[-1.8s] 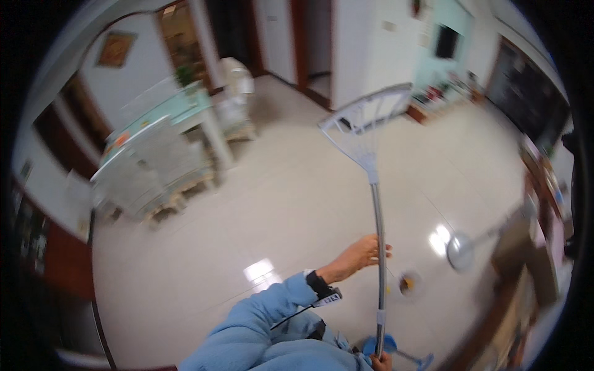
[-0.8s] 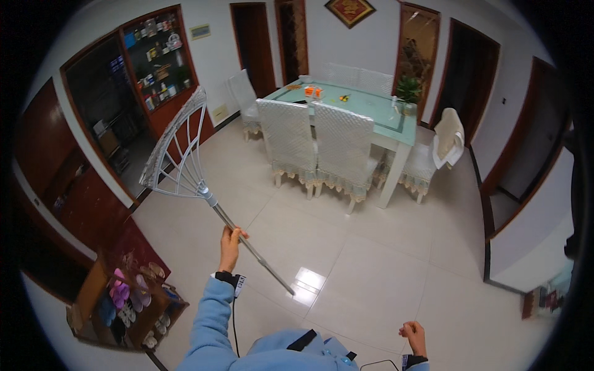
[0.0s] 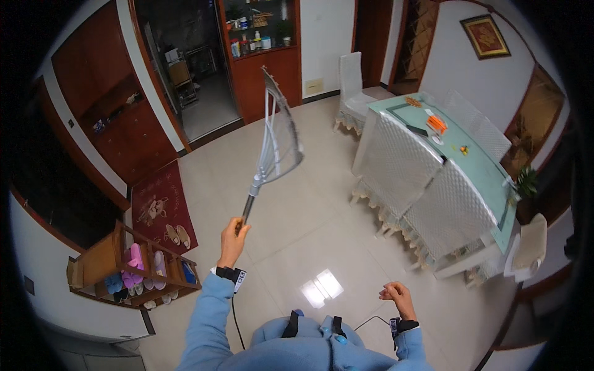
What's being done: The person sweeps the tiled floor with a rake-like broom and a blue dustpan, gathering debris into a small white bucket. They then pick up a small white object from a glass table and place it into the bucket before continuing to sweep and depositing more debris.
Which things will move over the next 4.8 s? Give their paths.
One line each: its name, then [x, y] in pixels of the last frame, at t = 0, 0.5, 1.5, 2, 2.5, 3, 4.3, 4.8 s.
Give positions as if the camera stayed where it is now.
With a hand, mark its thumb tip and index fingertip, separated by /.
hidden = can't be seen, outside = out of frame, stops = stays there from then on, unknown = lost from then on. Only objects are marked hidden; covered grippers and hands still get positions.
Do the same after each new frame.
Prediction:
gray rake-like broom: [254, 190] [262, 132] [305, 78] [335, 74] [348, 79] [361, 87] [395, 296] outside
white tissue: hidden hidden [418, 95] [431, 121] [422, 116] [364, 112] [248, 268] [241, 348]
left hand: [248, 228]/[244, 224] [259, 160]/[255, 160] [297, 86]/[294, 85] [331, 78]/[328, 76] [338, 78]/[337, 77] [344, 83]/[346, 83] [388, 260]/[383, 262] outside/[387, 370]
right hand: [390, 288]/[386, 289] [360, 169]/[359, 174] [411, 97]/[410, 98] [426, 123]/[431, 122] [421, 116]/[424, 118] [364, 115]/[367, 118] [241, 269]/[246, 277] [232, 345]/[236, 348]

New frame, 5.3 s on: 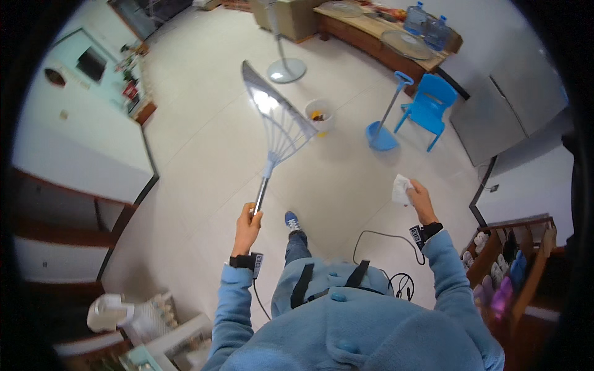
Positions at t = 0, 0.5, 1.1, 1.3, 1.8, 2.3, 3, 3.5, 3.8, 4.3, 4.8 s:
gray rake-like broom: [267, 173] [269, 118] [277, 119] [280, 121] [285, 117] [286, 117] [284, 114] [279, 110] [283, 111] [268, 105] [271, 116]
white tissue: [402, 189] [391, 164] [338, 79] [325, 75] [314, 84] [314, 99] [315, 109] [311, 116] [316, 100] [319, 111] [334, 107]
left hand: [261, 214]/[258, 212] [251, 140]/[250, 139] [261, 129]/[259, 127] [264, 129]/[263, 127] [271, 125]/[270, 123] [273, 126]/[271, 124] [272, 124]/[271, 124] [270, 122]/[270, 123] [272, 123]/[272, 123] [262, 119]/[262, 120] [264, 125]/[264, 123]
right hand: [407, 192]/[401, 186] [398, 172]/[395, 169] [345, 85]/[344, 81] [330, 79]/[327, 73] [320, 87]/[315, 83] [320, 103]/[316, 99] [323, 113]/[320, 110] [320, 118]/[315, 115] [323, 106]/[320, 101] [325, 113]/[324, 109] [340, 108]/[339, 105]

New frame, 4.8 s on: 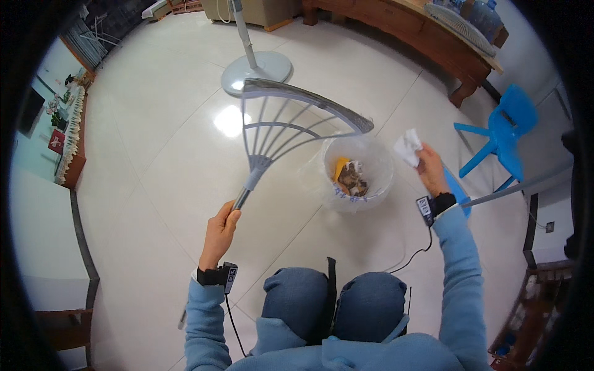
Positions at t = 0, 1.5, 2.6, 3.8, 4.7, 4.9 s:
gray rake-like broom: [252, 181] [248, 196] [245, 193] [230, 202] [254, 195] [261, 197]
white tissue: [408, 147] [363, 159] [375, 164] [374, 154] [360, 122] [320, 108]
left hand: [239, 211]/[239, 202] [230, 218]/[231, 219] [227, 217]/[229, 221] [218, 225]/[221, 229] [232, 218]/[227, 221] [238, 218]/[231, 220]
right hand: [416, 147]/[410, 139] [377, 168]/[366, 157] [387, 171]/[377, 161] [385, 163]/[376, 153] [373, 132]/[360, 121] [344, 118]/[329, 106]

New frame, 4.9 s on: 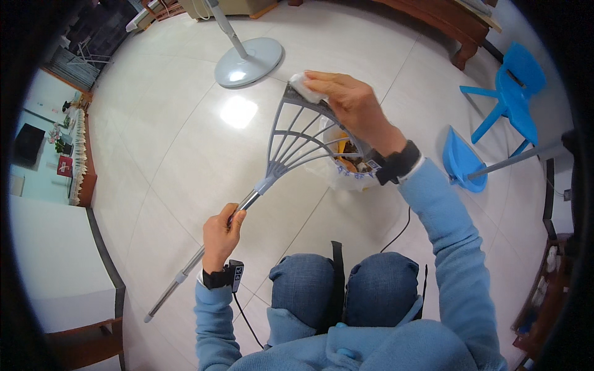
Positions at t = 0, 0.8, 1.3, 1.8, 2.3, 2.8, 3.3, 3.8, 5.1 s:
gray rake-like broom: [265, 185] [246, 187] [228, 187] [245, 191] [269, 195] [267, 187] [265, 183] [260, 181] [208, 204]
white tissue: [305, 87] [381, 138] [383, 138] [385, 127] [371, 68] [325, 90] [337, 142] [342, 122] [371, 132]
left hand: [243, 210]/[238, 213] [233, 213]/[237, 220] [224, 216]/[228, 223] [240, 214]/[247, 217] [254, 216]/[248, 209] [246, 209]/[243, 198] [250, 206]/[246, 195] [246, 204]/[241, 194] [206, 217]/[212, 238]
right hand: [333, 94]/[314, 84] [391, 144]/[379, 133] [393, 144]/[385, 135] [396, 130]/[388, 122] [386, 76]/[373, 67] [340, 91]/[328, 92] [353, 144]/[342, 145] [359, 128]/[346, 127] [378, 137]/[373, 127]

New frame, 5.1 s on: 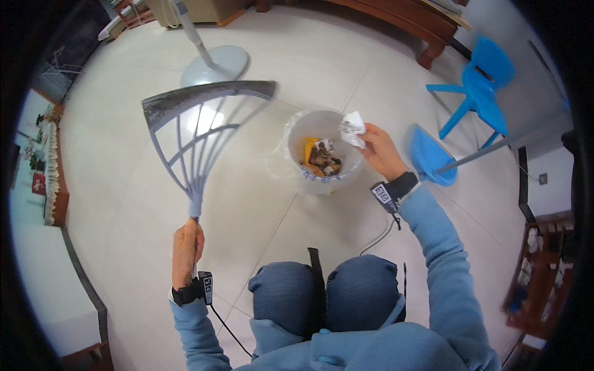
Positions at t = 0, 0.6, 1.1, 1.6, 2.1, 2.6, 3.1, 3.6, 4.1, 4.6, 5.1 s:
gray rake-like broom: [195, 206] [240, 208] [233, 213] [210, 220] [207, 215] [234, 201] [216, 167] [243, 157] [254, 157] [222, 177] [247, 179]
white tissue: [352, 129] [281, 107] [300, 116] [343, 130] [347, 127] [345, 136] [308, 152] [266, 186] [270, 178] [357, 117] [303, 80]
left hand: [194, 220]/[200, 243] [233, 217]/[232, 239] [224, 222]/[225, 243] [203, 230]/[207, 252] [202, 228]/[210, 239] [220, 219]/[217, 210] [226, 194]/[226, 200] [266, 191]/[258, 181] [264, 189]/[259, 192] [218, 202]/[212, 190] [232, 204]/[229, 186]
right hand: [359, 133]/[354, 125] [296, 112]/[279, 99] [311, 130]/[307, 124] [348, 137]/[343, 131] [352, 133]/[345, 124] [352, 135]/[343, 135] [311, 151]/[302, 135] [271, 191]/[258, 167] [265, 187]/[261, 176] [353, 114]/[352, 113] [315, 78]/[306, 76]

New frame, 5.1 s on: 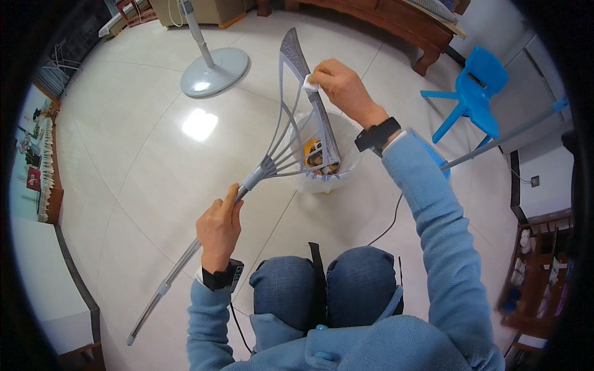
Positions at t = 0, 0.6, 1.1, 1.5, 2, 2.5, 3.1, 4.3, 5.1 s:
gray rake-like broom: [253, 178] [250, 172] [206, 184] [226, 210] [230, 209] [220, 215] [212, 215] [222, 185] [160, 208]
white tissue: [310, 83] [347, 133] [354, 123] [298, 84] [250, 110] [325, 137] [343, 146] [310, 151] [314, 163]
left hand: [238, 202]/[236, 184] [240, 196]/[236, 182] [202, 205]/[211, 218] [214, 214]/[218, 238] [219, 213]/[220, 238] [208, 215]/[214, 240] [206, 218]/[212, 240] [219, 199]/[211, 188] [163, 223]/[155, 220]
right hand: [321, 83]/[313, 80] [353, 138]/[347, 134] [364, 129]/[356, 125] [315, 83]/[299, 79] [261, 111]/[255, 109] [339, 139]/[330, 136] [350, 142]/[344, 138] [322, 151]/[313, 149] [353, 163]/[361, 181]

